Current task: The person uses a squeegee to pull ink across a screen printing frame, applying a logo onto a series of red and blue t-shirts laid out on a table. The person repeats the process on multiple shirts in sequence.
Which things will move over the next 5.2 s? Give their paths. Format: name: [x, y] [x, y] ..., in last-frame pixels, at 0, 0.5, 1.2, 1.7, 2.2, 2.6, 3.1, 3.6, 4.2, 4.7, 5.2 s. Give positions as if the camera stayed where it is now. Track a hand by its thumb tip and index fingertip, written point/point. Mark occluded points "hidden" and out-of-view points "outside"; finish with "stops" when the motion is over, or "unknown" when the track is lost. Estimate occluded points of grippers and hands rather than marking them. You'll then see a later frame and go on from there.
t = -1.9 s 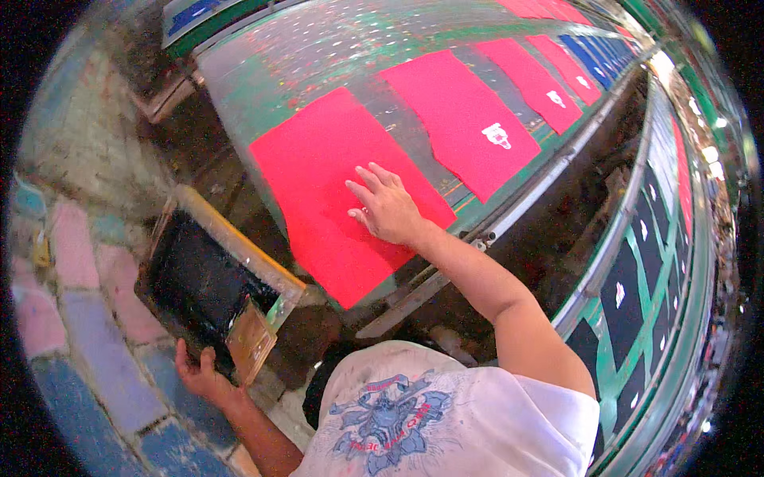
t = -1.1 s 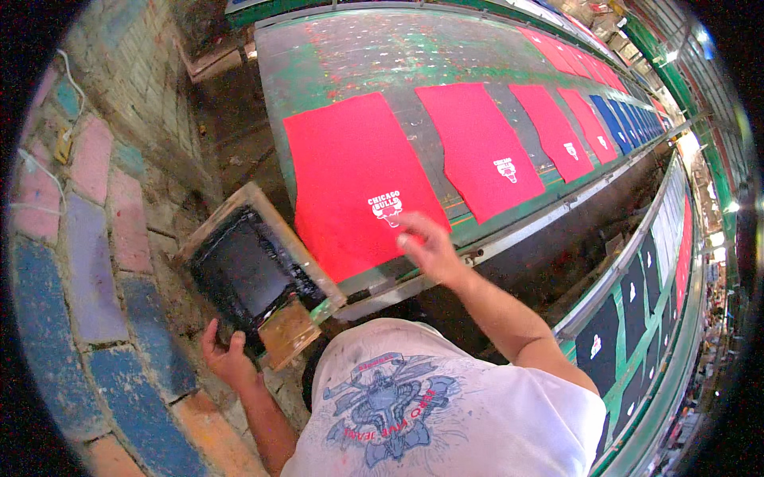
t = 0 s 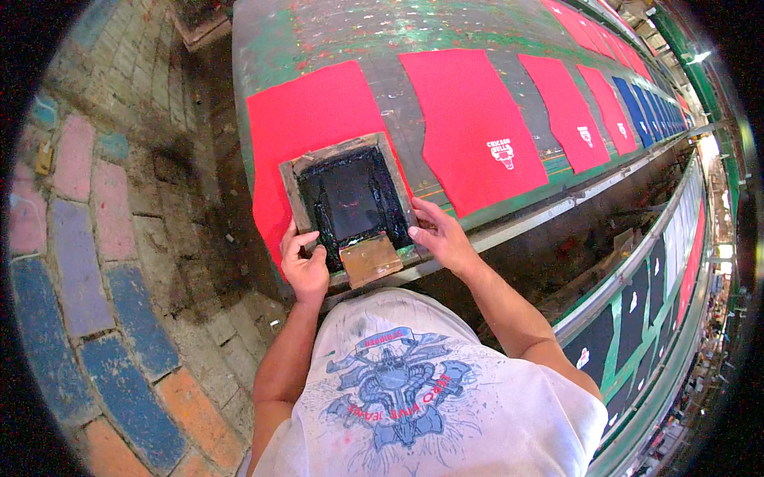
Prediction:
wooden screen printing frame: [351, 205] [352, 202] [351, 202] [349, 202] [344, 203] [352, 204] [353, 207] [353, 202] [342, 185] [459, 153] [494, 152]
wooden squeegee: [370, 261] [369, 256] [369, 256] [369, 256] [361, 261] [360, 227] [345, 203] [366, 257] [364, 260] [482, 214] [510, 201]
left hand: [319, 248]/[315, 235] [319, 242]/[314, 229] [321, 243]/[313, 230] [317, 245]/[312, 234] [313, 248]/[309, 239] [316, 235]/[295, 213] [315, 236]/[297, 209] [316, 237]/[300, 209] [300, 241]/[291, 217] [420, 200]/[419, 178] [463, 183]/[468, 169]
right hand: [408, 232]/[412, 200] [448, 197]/[449, 173] [483, 192]/[483, 172] [473, 209]/[471, 189] [385, 275]/[369, 259] [381, 224]/[362, 220] [370, 211]/[344, 198] [386, 279]/[368, 256] [415, 247]/[418, 187] [516, 199]/[509, 163] [536, 187]/[532, 159]

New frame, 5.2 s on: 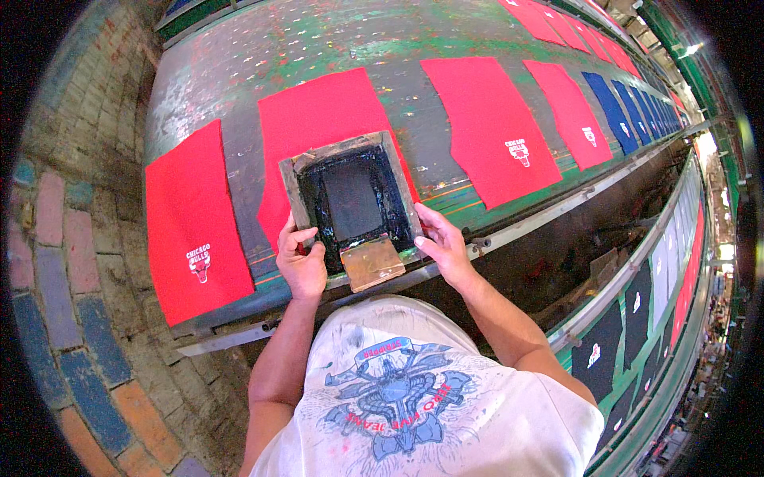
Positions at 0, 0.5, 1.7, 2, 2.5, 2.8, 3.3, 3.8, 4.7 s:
wooden screen printing frame: [352, 204] [355, 210] [362, 208] [362, 207] [356, 208] [356, 210] [358, 212] [360, 211] [408, 169]
wooden squeegee: [371, 264] [373, 262] [381, 258] [381, 258] [373, 262] [367, 258] [346, 189] [373, 258] [426, 238]
left hand: [316, 244]/[314, 230] [321, 246]/[315, 234] [326, 240]/[323, 233] [331, 238]/[327, 232] [326, 242]/[322, 236] [320, 245]/[313, 229] [315, 237]/[311, 218] [323, 241]/[313, 217] [359, 219]/[358, 196]
right hand: [414, 242]/[415, 204] [414, 243]/[416, 204] [423, 229]/[425, 201] [441, 236]/[446, 204] [393, 284]/[376, 258] [392, 259]/[372, 250] [370, 193]/[348, 184] [396, 269]/[372, 257] [478, 225]/[469, 179]

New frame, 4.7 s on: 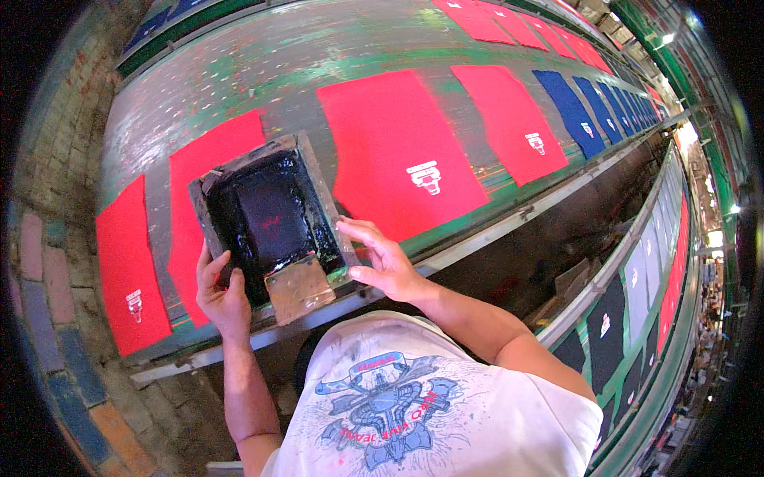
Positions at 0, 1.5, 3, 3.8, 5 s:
wooden screen printing frame: [271, 222] [423, 187] [426, 189] [422, 186] [416, 193]
wooden squeegee: [298, 290] [441, 230] [449, 226] [440, 226] [428, 220]
left hand: [237, 273]/[229, 252] [393, 220]/[393, 210] [401, 219]/[401, 211] [397, 221]/[398, 214] [390, 230]/[392, 222]
right hand: [349, 275]/[341, 224] [472, 211]/[465, 189] [494, 218]/[492, 198] [466, 234]/[451, 222] [451, 220]/[438, 214]

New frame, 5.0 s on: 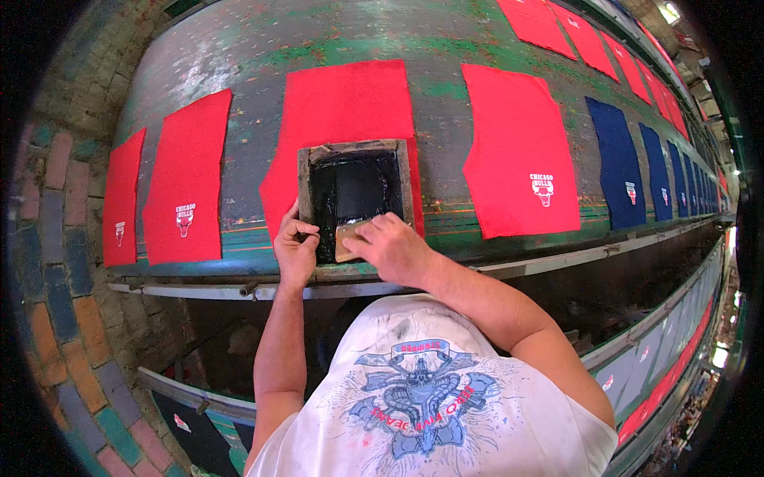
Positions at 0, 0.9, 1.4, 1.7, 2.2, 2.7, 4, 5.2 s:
wooden screen printing frame: [357, 206] [354, 194] [504, 185] [531, 191] [532, 193] [531, 193] [531, 196] [514, 197]
wooden squeegee: [355, 241] [358, 266] [500, 247] [530, 246] [528, 243] [526, 240] [541, 233] [538, 235]
left hand: [315, 238]/[315, 231] [304, 238]/[306, 235] [461, 219]/[470, 209] [503, 219]/[511, 214] [500, 218]/[506, 214] [498, 218]/[502, 212] [502, 208]/[502, 197] [486, 211]/[475, 187]
right hand: [363, 253]/[352, 242] [407, 244]/[413, 203] [539, 226]/[542, 200] [562, 226]/[563, 205] [563, 228]/[563, 205] [561, 227]/[560, 206] [557, 244]/[551, 231] [550, 244]/[547, 238]

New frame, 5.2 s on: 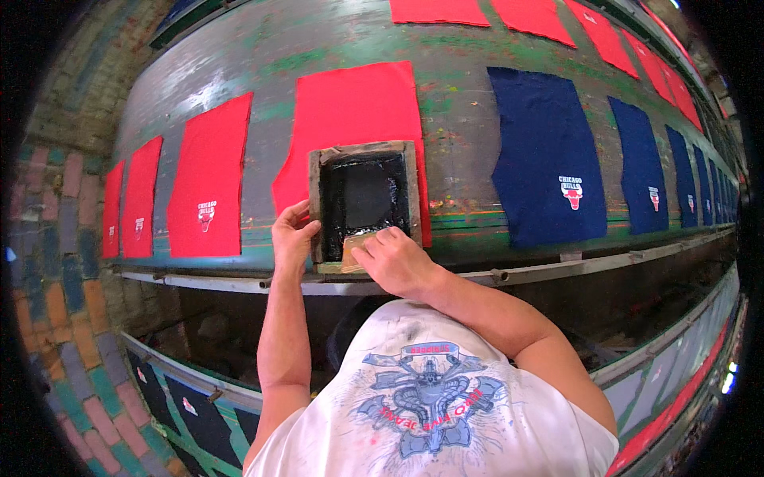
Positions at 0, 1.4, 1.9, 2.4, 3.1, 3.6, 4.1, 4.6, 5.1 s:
wooden screen printing frame: [364, 206] [373, 206] [401, 178] [552, 186] [559, 196] [558, 196] [552, 196] [562, 199] [561, 200]
wooden squeegee: [361, 252] [378, 261] [411, 245] [558, 243] [564, 246] [563, 244] [561, 242] [567, 226] [555, 181]
left hand: [319, 223]/[309, 200] [331, 234]/[329, 211] [350, 217]/[346, 194] [515, 218]/[521, 202] [525, 222]/[528, 212] [523, 220]/[526, 210] [522, 220]/[524, 207] [527, 221]/[531, 197] [525, 220]/[529, 198]
right hand: [368, 263]/[368, 256] [419, 260]/[422, 232] [460, 249]/[461, 219] [583, 244]/[584, 223] [590, 245]/[590, 227] [589, 243]/[589, 224] [580, 258]/[579, 243] [587, 229]/[578, 221] [576, 189]/[564, 178]

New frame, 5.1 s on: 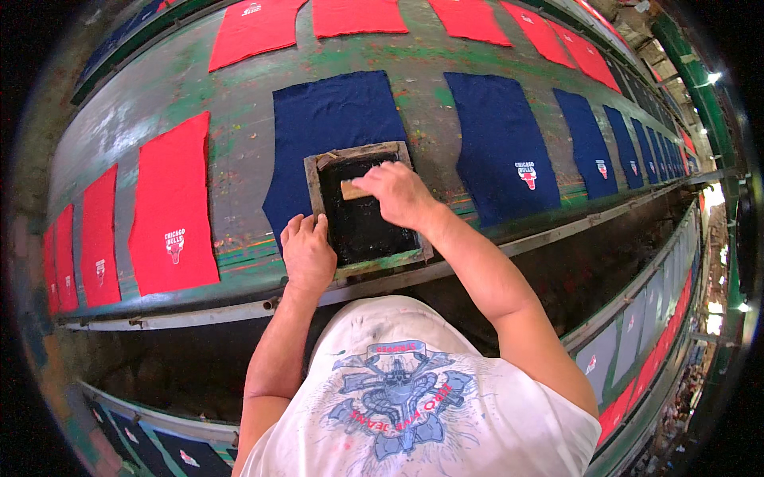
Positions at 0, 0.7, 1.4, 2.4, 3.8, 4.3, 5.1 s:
wooden screen printing frame: [366, 209] [356, 208] [362, 205] [522, 175] [523, 180] [513, 182] [520, 182]
wooden squeegee: [358, 188] [369, 260] [379, 263] [535, 223] [540, 218] [536, 213] [540, 160]
left hand: [320, 240]/[321, 215] [316, 234]/[311, 218] [323, 244]/[324, 225] [501, 206]/[508, 197] [494, 208]/[496, 200] [493, 207]/[494, 201] [499, 203]/[491, 182]
right hand: [379, 192]/[359, 184] [384, 277]/[376, 262] [419, 258]/[413, 228] [556, 220]/[554, 205] [558, 215]/[559, 201] [549, 223]/[543, 214] [543, 169]/[544, 160]

